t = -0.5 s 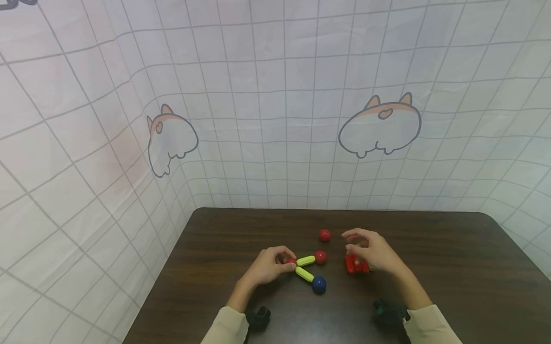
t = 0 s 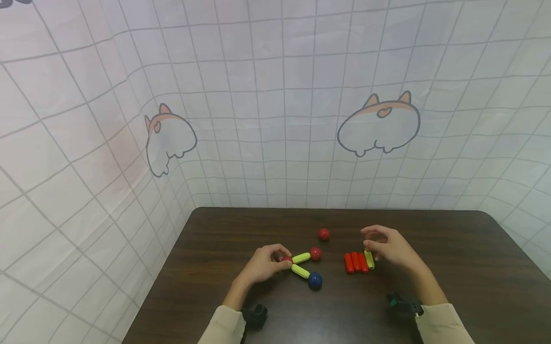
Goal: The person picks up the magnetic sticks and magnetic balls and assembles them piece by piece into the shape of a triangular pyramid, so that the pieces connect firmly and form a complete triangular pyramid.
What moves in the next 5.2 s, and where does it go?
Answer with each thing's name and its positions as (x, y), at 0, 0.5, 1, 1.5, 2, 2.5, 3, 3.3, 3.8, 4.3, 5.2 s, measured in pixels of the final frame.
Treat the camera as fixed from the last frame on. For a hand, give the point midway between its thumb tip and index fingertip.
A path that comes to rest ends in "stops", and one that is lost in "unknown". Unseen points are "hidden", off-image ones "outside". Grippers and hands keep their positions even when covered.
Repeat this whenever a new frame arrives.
yellow magnetic stick: (369, 259) (369, 259) (372, 255) (373, 252) (368, 244) (358, 242) (343, 245) (333, 250) (319, 257) (312, 259) (311, 262)
right hand: (358, 235) (363, 244) (364, 248) (365, 248) (362, 239) (352, 237) (337, 241) (327, 245) (314, 252) (307, 254) (308, 255)

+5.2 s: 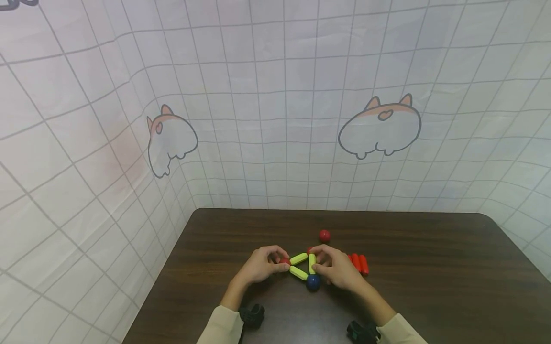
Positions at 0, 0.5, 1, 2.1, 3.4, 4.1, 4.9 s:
blue magnetic ball: (313, 282) (314, 282) (314, 281) (318, 274) stops
red magnetic stick: (363, 265) (363, 265) (363, 265) (363, 265) (366, 263) (368, 259) (361, 249)
right hand: (308, 256) (310, 259) (310, 260) (337, 241) (359, 251) (361, 254) (356, 243)

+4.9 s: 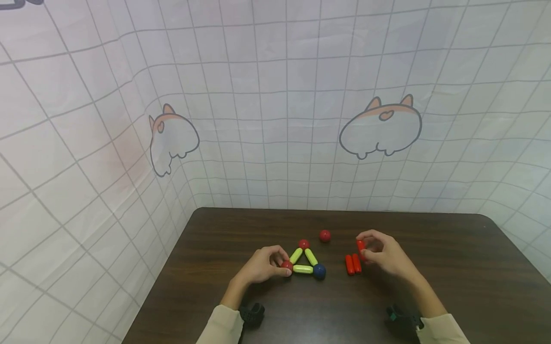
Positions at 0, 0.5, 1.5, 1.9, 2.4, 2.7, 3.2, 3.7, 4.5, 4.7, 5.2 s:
red magnetic ball: (288, 267) (288, 267) (287, 266) (288, 267) (288, 266) (287, 266) (286, 264) (285, 263) (283, 260) (283, 258) (285, 255)
red magnetic ball: (304, 245) (304, 245) (304, 244) (304, 244) (304, 244) (305, 245) (308, 246) (308, 246) (312, 251) stops
blue magnetic ball: (319, 271) (319, 271) (319, 271) (319, 271) (319, 272) (318, 272) (317, 276) (315, 277) (308, 284) (305, 285) (301, 282)
yellow magnetic stick: (303, 269) (303, 269) (303, 269) (303, 269) (303, 269) (303, 270) (302, 271) (300, 270) (295, 271) (294, 270) (291, 267)
red magnetic stick: (362, 248) (352, 249) (325, 255) (320, 257) (320, 257) (319, 258) (319, 261) (317, 263) (309, 270) (307, 271) (302, 269)
left hand: (289, 263) (289, 263) (289, 263) (289, 263) (289, 263) (289, 263) (289, 262) (287, 260) (286, 257) (286, 255) (286, 251)
right hand: (356, 243) (346, 246) (320, 253) (315, 254) (315, 255) (315, 256) (315, 258) (328, 246) (349, 247) (349, 250) (352, 251)

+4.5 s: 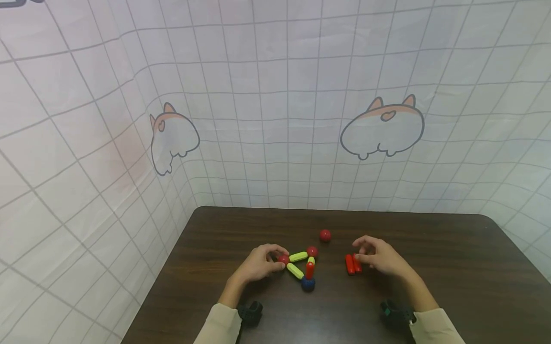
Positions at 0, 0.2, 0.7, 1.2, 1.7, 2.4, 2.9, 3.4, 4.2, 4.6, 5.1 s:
red magnetic ball: (283, 260) (283, 258) (285, 255) (289, 247) (290, 244) (292, 244) (294, 243) (299, 243) stops
red magnetic ball: (313, 251) (313, 253) (314, 254) (318, 254) (319, 254) (319, 259) (319, 261) (320, 265) (320, 268) stops
blue magnetic ball: (308, 284) (305, 285) (300, 282) (296, 277) (295, 275) (292, 273) (291, 271) hidden hidden hidden hidden
yellow magnetic stick: (295, 271) (294, 270) (291, 267) (292, 259) (292, 257) (291, 255) (291, 254) (295, 253) stops
yellow magnetic stick: (298, 256) (298, 256) (299, 254) (303, 251) (304, 249) (305, 251) (305, 252) (309, 254) stops
yellow magnetic stick: (311, 261) (311, 265) (309, 265) (309, 264) (308, 263) (305, 265) (304, 265) (305, 267) stops
red magnetic stick: (309, 270) (307, 271) (302, 269) (299, 264) (297, 262) (294, 262) stops
red magnetic stick: (356, 264) (356, 263) (361, 260) (361, 259) (361, 257) (358, 250) (355, 247) (344, 249) (329, 252) (323, 255) (321, 257)
left hand: (286, 257) (286, 255) (286, 250) (291, 249) (297, 259) stops
right hand: (350, 248) (350, 251) (353, 251) (352, 254) (352, 254) (351, 245) (349, 242) (338, 245) (324, 249) (318, 252) (316, 254)

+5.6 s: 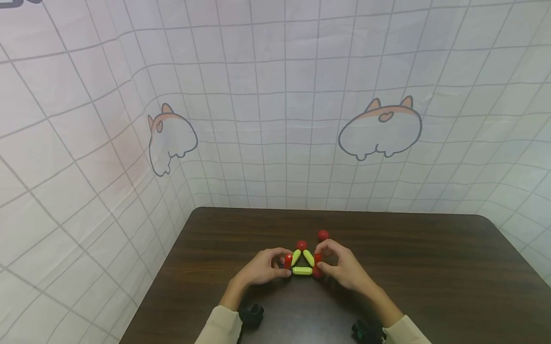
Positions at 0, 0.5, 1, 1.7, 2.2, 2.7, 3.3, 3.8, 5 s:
red magnetic ball: (302, 246) (303, 246) (306, 246) (307, 247) (311, 253) (312, 255) (313, 255) (313, 256) (319, 259)
red magnetic ball: (318, 272) (317, 273) (315, 276) (313, 279) (307, 285) (303, 286) stops
yellow magnetic stick: (309, 257) (309, 258) (309, 258) (309, 259) (310, 263) (309, 267) stops
yellow magnetic stick: (302, 270) (302, 272) (301, 270) (298, 270) (294, 272) (292, 272) (291, 269) (290, 267) (295, 266)
red magnetic stick: (288, 261) (288, 260) (286, 257) (285, 256) (283, 255) (283, 253) (283, 250) (283, 248) (291, 245)
red magnetic stick: (318, 260) (317, 260) (315, 262) (313, 265) (307, 271) (303, 273) stops
red magnetic stick: (348, 266) (348, 266) (348, 266) (348, 266) (348, 266) (347, 264) (345, 261) (342, 259) (325, 249)
left hand: (291, 260) (291, 260) (289, 259) (286, 257) (285, 257) (286, 256) (284, 252) (284, 250) (294, 269)
right hand: (314, 256) (313, 257) (312, 258) (328, 245) (341, 246) (339, 252) (339, 259) (336, 254) (322, 245)

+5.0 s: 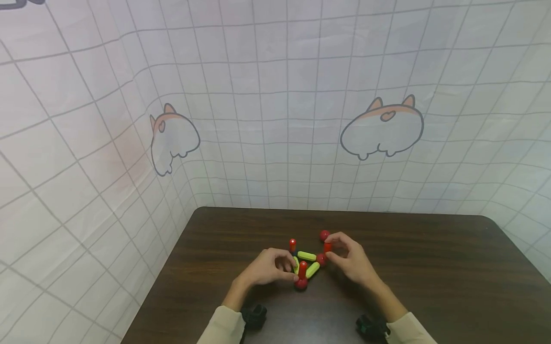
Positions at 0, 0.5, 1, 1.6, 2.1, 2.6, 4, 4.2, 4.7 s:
red magnetic ball: (321, 259) (322, 259) (322, 261) (321, 265) (320, 266) stops
red magnetic ball: (301, 284) (302, 284) (299, 282) (292, 272) (290, 266) stops
blue magnetic ball: (294, 253) (293, 253) (295, 251) (299, 245) (303, 243) stops
yellow magnetic stick: (296, 266) (296, 265) (295, 259) (296, 253) (298, 252) stops
red magnetic stick: (293, 245) (292, 245) (294, 243) (298, 237) (303, 235) stops
red magnetic stick: (302, 270) (302, 270) (299, 269) (292, 261) (291, 256) (291, 255) (294, 252) stops
red magnetic stick: (327, 248) (324, 250) (324, 252) (323, 255) (322, 255) (321, 255) (316, 254) stops
left hand: (295, 269) (300, 274) (297, 273) (291, 264) (292, 258) (292, 257) (293, 252) stops
right hand: (324, 245) (321, 247) (321, 249) (319, 252) (318, 252) (317, 252) (314, 255) stops

